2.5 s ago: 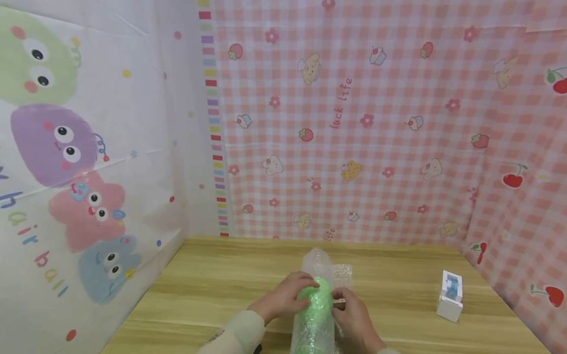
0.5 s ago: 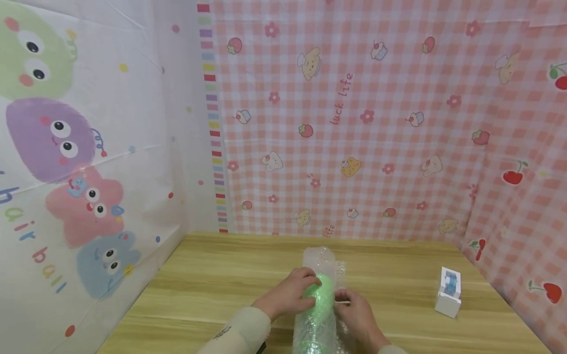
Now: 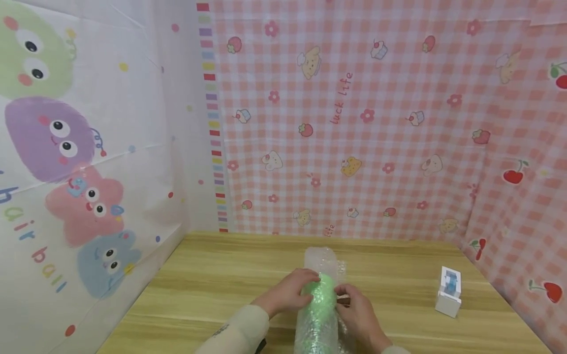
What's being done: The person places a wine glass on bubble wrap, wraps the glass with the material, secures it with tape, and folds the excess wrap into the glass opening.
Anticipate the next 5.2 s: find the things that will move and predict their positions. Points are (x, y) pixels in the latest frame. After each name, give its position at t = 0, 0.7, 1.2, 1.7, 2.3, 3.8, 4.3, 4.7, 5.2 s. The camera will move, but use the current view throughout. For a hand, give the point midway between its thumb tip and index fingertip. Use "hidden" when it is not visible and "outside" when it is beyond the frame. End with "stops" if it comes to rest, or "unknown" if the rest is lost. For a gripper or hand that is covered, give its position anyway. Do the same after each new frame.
right hand: (330, 293) (334, 295) (333, 290) (336, 293) (334, 288) (342, 308) (342, 311) (341, 308) (335, 304)

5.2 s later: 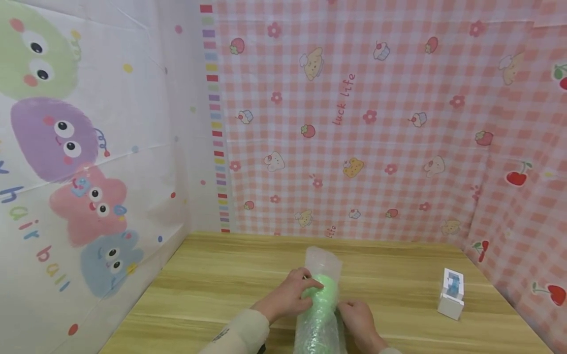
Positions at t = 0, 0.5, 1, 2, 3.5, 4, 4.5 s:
green wine glass: (321, 313) (318, 311) (315, 309) (310, 309) stops
bubble wrap sheet: (321, 304) (319, 303) (316, 303) (312, 301) stops
left hand: (314, 288) (307, 287) (302, 286) (301, 284) (306, 280) stops
right hand: (337, 305) (332, 293) (331, 290) (320, 285) (310, 285) (308, 287) (306, 291)

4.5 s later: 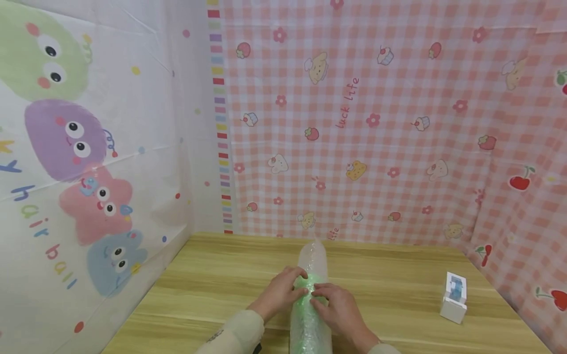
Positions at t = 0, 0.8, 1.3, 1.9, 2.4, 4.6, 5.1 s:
right hand: (309, 292) (309, 295) (308, 292) (349, 283) (402, 272) unknown

